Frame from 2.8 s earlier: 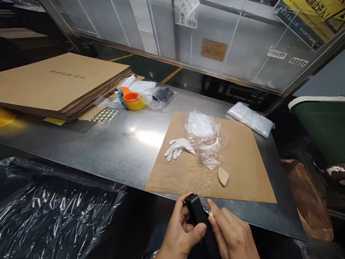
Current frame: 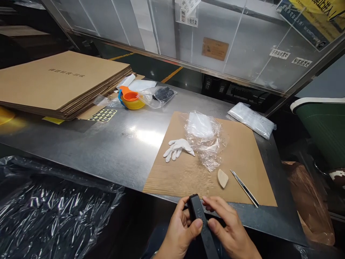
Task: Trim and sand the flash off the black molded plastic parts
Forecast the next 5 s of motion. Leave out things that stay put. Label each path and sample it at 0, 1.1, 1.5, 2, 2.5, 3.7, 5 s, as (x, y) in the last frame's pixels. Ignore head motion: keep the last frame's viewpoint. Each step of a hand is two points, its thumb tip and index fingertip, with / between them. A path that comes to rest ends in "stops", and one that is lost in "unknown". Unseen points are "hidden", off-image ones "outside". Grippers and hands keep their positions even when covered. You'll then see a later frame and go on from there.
black molded plastic part: (202, 224) (209, 205) (201, 195) hidden hidden (196, 193) (201, 190)
small clear plastic bag: hidden hidden hidden (207, 150) (214, 140) (194, 189) (175, 169)
left hand: (203, 219)/(198, 201) (195, 211)/(199, 206) (191, 202)/(192, 208) unknown
right hand: (210, 220)/(202, 199) (227, 199)/(223, 187) (208, 178)/(205, 172) (205, 147)/(206, 146) (212, 139)/(211, 140) (208, 188)/(206, 187) (206, 195)/(204, 198)

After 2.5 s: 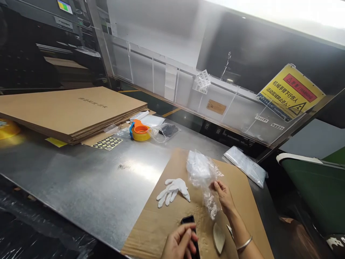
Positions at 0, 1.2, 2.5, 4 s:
black molded plastic part: hidden (195, 257) (194, 254) outside
small clear plastic bag: (211, 184) (192, 251) (167, 218) (166, 244)
right hand: (210, 183)/(209, 183) (208, 250)/(204, 249) outside (177, 241)/(173, 250)

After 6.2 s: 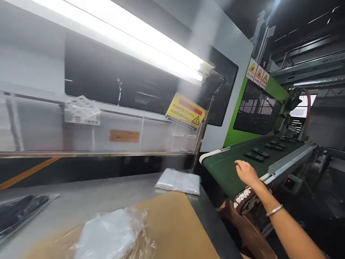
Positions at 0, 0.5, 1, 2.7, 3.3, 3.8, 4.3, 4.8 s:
black molded plastic part: (253, 157) (253, 156) outside hidden hidden hidden hidden hidden
right hand: (235, 165)/(233, 164) (251, 151)/(252, 150) outside/(185, 248) outside unknown

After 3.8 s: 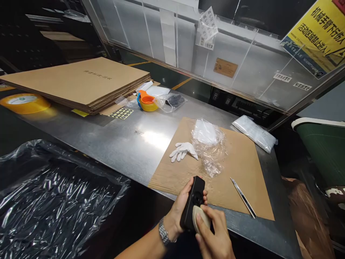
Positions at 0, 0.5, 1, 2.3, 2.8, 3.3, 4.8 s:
black molded plastic part: (193, 204) (192, 199) (191, 205) (183, 187) (182, 187) (177, 187) (181, 189)
utility knife: (244, 198) (244, 198) (241, 193) hidden hidden (197, 221) (206, 209)
beige sanding block: (200, 219) (220, 192) (221, 185) stops
left hand: (196, 178)/(204, 183) (191, 183)/(195, 185) (192, 185)/(202, 188) (172, 169)/(184, 162) (170, 173)/(181, 161) (161, 178)/(170, 161) (168, 173)/(180, 166)
right hand: (201, 232)/(194, 217) (219, 201)/(218, 188) (241, 190)/(240, 194) unknown

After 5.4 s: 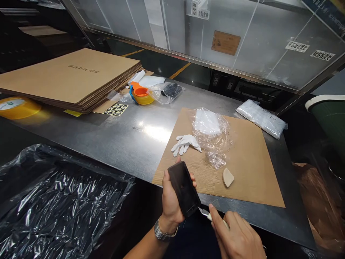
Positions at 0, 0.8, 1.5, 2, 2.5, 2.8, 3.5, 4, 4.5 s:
black molded plastic part: (184, 189) (189, 190) (193, 188) (196, 189) (204, 202) (210, 218) (204, 206) (205, 217) (205, 176)
utility knife: (211, 218) (214, 216) (214, 233) (248, 185) (254, 187) stops
left hand: (170, 169)/(181, 159) (179, 167)/(189, 161) (180, 176)/(190, 159) (194, 168)/(205, 176) (205, 176)/(216, 185) (209, 186)/(224, 215) (200, 178)/(208, 176) (209, 186)/(224, 221) (206, 161)/(207, 159)
right hand: (217, 223)/(211, 206) (220, 221)/(214, 213) (209, 220)/(205, 241) (245, 179)/(243, 177) (196, 230)/(196, 214) (212, 201)/(211, 184) (210, 221)/(211, 192) (222, 186)/(219, 197) (220, 145)/(220, 143)

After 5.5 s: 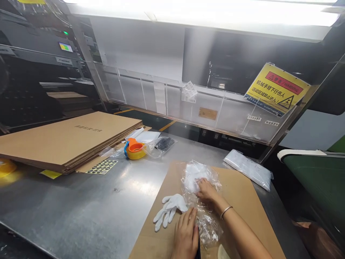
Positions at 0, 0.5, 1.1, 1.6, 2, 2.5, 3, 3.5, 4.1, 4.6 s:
black molded plastic part: (198, 248) (198, 248) (198, 248) (198, 248) (198, 248) (198, 248) (198, 248) (198, 248) outside hidden
small clear plastic bag: hidden hidden hidden hidden hidden (205, 205) (209, 207) (207, 208) (192, 225) (196, 250)
left hand: (194, 224)/(197, 209) (199, 219)/(204, 209) (199, 220)/(203, 210) (196, 223)/(204, 208) (202, 212)/(206, 200) (202, 198)/(202, 204) (204, 208)/(207, 206) (206, 197)/(206, 205) (181, 225)/(188, 220) outside/(190, 256)
right hand: (196, 191)/(196, 184) (196, 191)/(195, 186) (203, 206)/(202, 200) (206, 200)/(206, 196) (207, 202)/(207, 199) (207, 205)/(207, 202) (208, 196)/(208, 194) (209, 198)/(211, 202) (199, 250)/(201, 245) unknown

